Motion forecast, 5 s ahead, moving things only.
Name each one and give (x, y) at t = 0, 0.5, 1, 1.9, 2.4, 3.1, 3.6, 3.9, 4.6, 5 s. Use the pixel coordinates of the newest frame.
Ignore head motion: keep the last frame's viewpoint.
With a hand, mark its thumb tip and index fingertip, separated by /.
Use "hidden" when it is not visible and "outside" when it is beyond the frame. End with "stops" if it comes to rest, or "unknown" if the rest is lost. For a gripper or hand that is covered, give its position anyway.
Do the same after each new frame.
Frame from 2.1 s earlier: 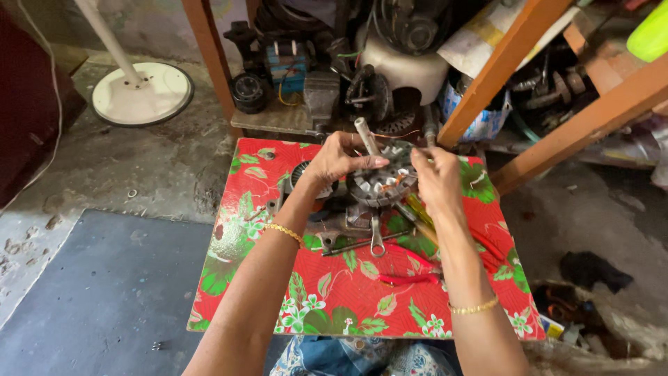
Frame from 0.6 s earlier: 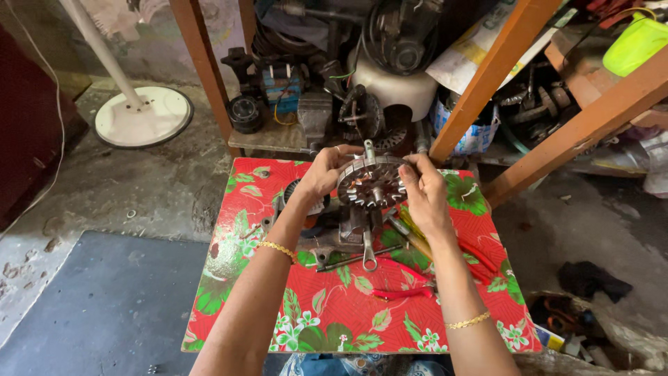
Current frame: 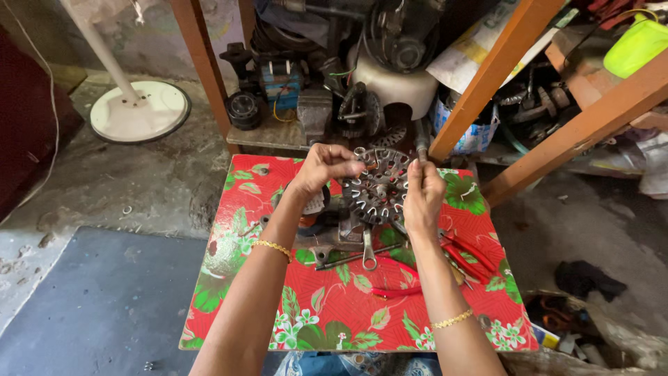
round slotted motor stator with shaft: (380, 186) (381, 187) (396, 201) (409, 218) (398, 191) (367, 203) (375, 198) (373, 197) (361, 194) (356, 197)
left hand: (357, 169)/(355, 166) (353, 188)/(360, 168) (367, 205)/(375, 194) (365, 176)/(367, 180) (356, 151)/(364, 168) (353, 229)/(329, 206) (352, 226)/(336, 209) (349, 224)/(333, 208) (351, 225)/(333, 206) (350, 228)/(339, 207)
right hand: (416, 162)/(407, 172) (391, 184)/(415, 169) (395, 198)/(399, 197) (415, 179)/(405, 195) (428, 134)/(429, 171) (393, 169)/(391, 170) (363, 200)/(376, 204) (378, 197)/(385, 208) (351, 208)/(361, 196) (351, 204)/(356, 193)

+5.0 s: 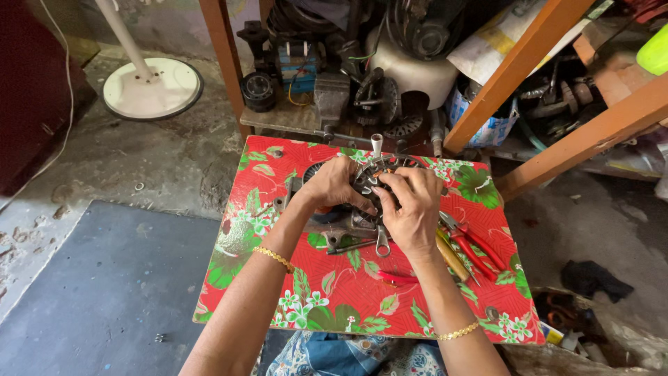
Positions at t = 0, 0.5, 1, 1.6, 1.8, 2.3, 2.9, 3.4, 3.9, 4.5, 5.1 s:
round slotted motor stator with shaft: (380, 183) (381, 185) (383, 183) (382, 183) (404, 188) (389, 197) (390, 195) (391, 190) (391, 191) (398, 191) (398, 177)
left hand: (372, 213)/(362, 191) (369, 212)/(355, 193) (372, 212)/(360, 191) (368, 212)/(354, 191) (367, 202)/(355, 180) (370, 215)/(343, 190) (370, 215)/(363, 181) (368, 215)/(356, 194) (369, 215)/(356, 194) (374, 212)/(352, 188) (368, 175)/(370, 172)
right hand: (376, 189)/(382, 178) (378, 185)/(388, 175) (386, 181)/(391, 185) (384, 188)/(385, 192) (359, 167)/(360, 168) (362, 160)/(368, 157) (348, 154)/(349, 149) (384, 129)/(389, 126) (420, 126)/(424, 119) (419, 168)/(411, 164) (426, 187)/(423, 171)

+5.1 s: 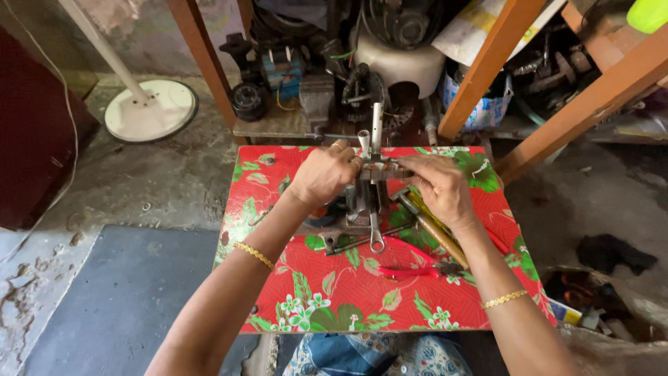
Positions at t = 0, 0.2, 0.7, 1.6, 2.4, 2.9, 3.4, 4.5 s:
round slotted motor stator with shaft: (378, 170) (379, 181) (375, 185) stops
thin copper winding wire: hidden hidden hidden hidden hidden (365, 236) (380, 220) (378, 214)
left hand: (349, 173)/(350, 169) (348, 183)/(351, 178) (333, 206)/(351, 182) (337, 197)/(339, 180) (359, 224)/(357, 211) (361, 221)/(360, 207) (365, 237)/(363, 225) (313, 253)/(322, 229)
right hand: (406, 177)/(400, 161) (410, 194)/(404, 177) (412, 207)/(409, 183) (397, 187)/(406, 188) (388, 225)/(390, 226) (369, 244)/(374, 252) (402, 213)/(405, 222) (403, 215)/(401, 210)

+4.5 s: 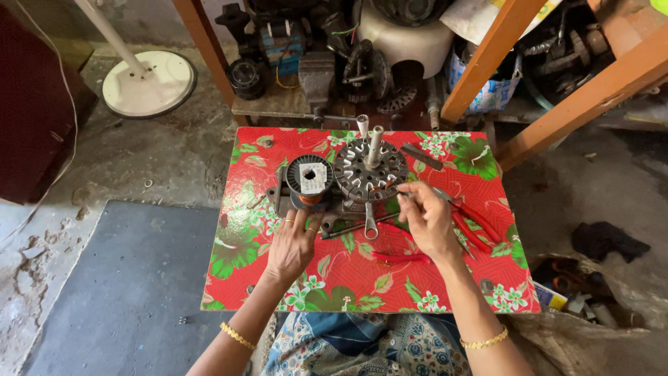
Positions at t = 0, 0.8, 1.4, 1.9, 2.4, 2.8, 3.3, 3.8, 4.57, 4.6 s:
thin copper winding wire: (376, 195) (348, 220) (347, 183) (360, 199) (354, 206) (366, 221) (366, 213) (358, 179) (416, 213) (417, 213)
left hand: (309, 233)/(318, 210) (319, 218)/(321, 217) (266, 143)/(267, 149) (334, 198)/(334, 200) (312, 214)/(312, 214) (341, 231)/(343, 227) (320, 234)/(319, 233) (305, 142)/(305, 143) (412, 208)/(410, 203) (414, 204)/(412, 200)
right hand: (401, 198)/(399, 192) (366, 230)/(374, 241) (377, 197)/(391, 218) (382, 203)/(398, 218) (380, 205)/(398, 222) (384, 218)/(398, 230) (415, 201)/(421, 214) (402, 211)/(412, 221) (412, 229)/(412, 217) (410, 231)/(411, 217)

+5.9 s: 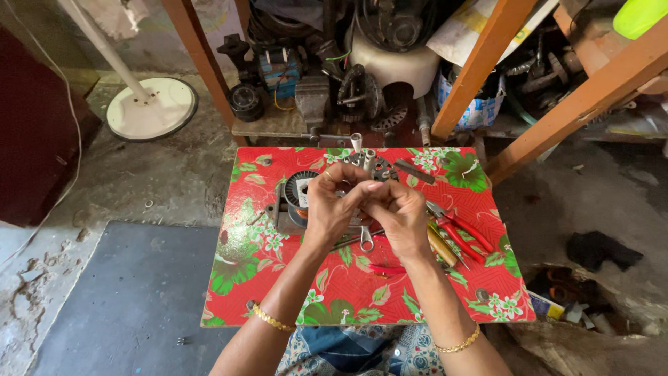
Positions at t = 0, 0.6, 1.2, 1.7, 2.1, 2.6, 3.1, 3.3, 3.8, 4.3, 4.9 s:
left hand: (374, 181)/(368, 174) (365, 201)/(372, 207) (365, 195)/(365, 199) (366, 200)/(365, 204) (364, 197)/(364, 202) (366, 201)/(364, 203) (363, 197)/(363, 201) (361, 197)/(362, 200) (362, 195)/(364, 199) stops
right hand: (364, 200)/(368, 200) (378, 193)/(382, 190) (378, 195)/(380, 195) (382, 198)/(385, 196) (399, 189)/(401, 180) (381, 204)/(384, 218) (373, 209)/(381, 190) (380, 201)/(384, 205) (376, 218)/(396, 191) (387, 194)/(385, 210) (379, 200)/(387, 194)

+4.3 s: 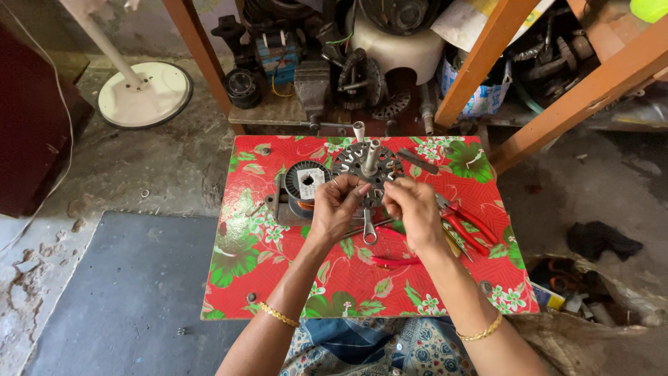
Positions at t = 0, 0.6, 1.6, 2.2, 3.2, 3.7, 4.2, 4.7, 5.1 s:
left hand: (366, 187)/(367, 191) (367, 185)/(367, 188) (370, 186)/(371, 189) (373, 188)/(372, 192) (376, 196)/(380, 202) (378, 196)/(378, 198) (377, 197)/(377, 196) stops
right hand: (388, 183)/(387, 201) (381, 190)/(389, 184) (394, 184)/(391, 206) (392, 187)/(392, 190) (385, 189)/(386, 188) (385, 192)/(386, 191) stops

